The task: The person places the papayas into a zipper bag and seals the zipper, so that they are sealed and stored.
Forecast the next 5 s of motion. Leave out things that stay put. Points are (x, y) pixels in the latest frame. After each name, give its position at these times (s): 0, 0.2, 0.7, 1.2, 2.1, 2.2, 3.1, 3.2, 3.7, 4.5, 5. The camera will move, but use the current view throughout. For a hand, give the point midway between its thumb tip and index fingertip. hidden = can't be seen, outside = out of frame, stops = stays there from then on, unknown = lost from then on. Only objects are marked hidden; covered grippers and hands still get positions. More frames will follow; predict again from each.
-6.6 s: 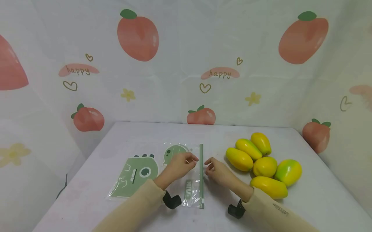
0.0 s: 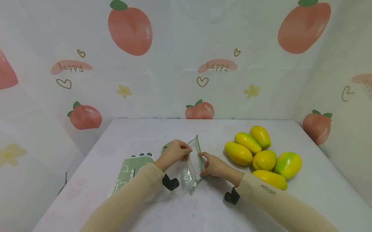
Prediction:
right hand: (198, 165) (198, 165) (198, 166) (198, 166) (197, 165) (197, 165) (197, 164) (197, 164) (209, 151) (266, 142) (274, 165)

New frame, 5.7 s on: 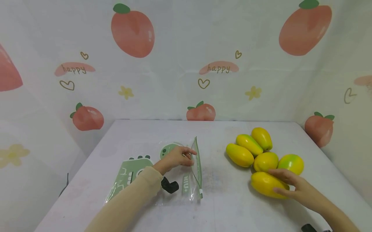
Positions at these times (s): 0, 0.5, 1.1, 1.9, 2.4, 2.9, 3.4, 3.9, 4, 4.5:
yellow papaya: (270, 185) (267, 190) (260, 188) (238, 176) (223, 167) (214, 171) (210, 171) (208, 170) stops
right hand: (271, 181) (264, 188) (256, 187) (234, 175) (220, 167) (211, 171) (208, 171) stops

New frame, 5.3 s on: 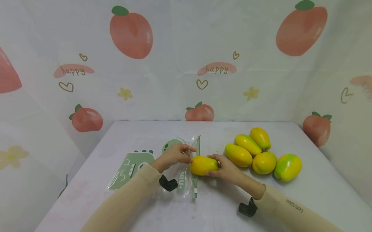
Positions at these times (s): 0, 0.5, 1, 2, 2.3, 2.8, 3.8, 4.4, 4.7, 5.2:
yellow papaya: (204, 166) (201, 165) (199, 164) (195, 164) (193, 164) (192, 164) (187, 164) (184, 163) stops
right hand: (206, 166) (207, 167) (206, 166) (205, 165) (203, 165) (202, 165) (197, 166) (194, 168) (195, 167) (200, 161)

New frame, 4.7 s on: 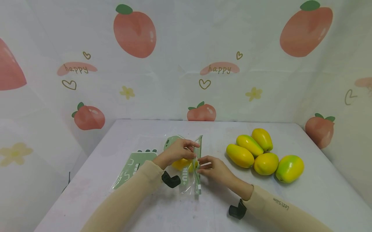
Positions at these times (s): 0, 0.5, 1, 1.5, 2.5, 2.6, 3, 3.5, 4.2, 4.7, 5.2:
right hand: (196, 167) (202, 161) (212, 150) (235, 137) (280, 140) (283, 141) (291, 148) (297, 161) (300, 168) (298, 163) (294, 163)

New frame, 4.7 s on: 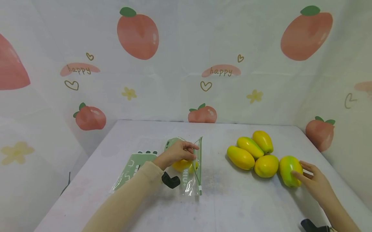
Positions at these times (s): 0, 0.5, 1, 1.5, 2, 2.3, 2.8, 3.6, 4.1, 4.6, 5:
yellow papaya with green patch: (291, 171) (292, 170) (294, 170) (294, 161) (281, 156) (269, 153) (247, 157) (220, 171) (214, 175) stops
right hand: (298, 166) (295, 165) (298, 165) (299, 158) (283, 153) (272, 152) (248, 155) (219, 170) (212, 175) stops

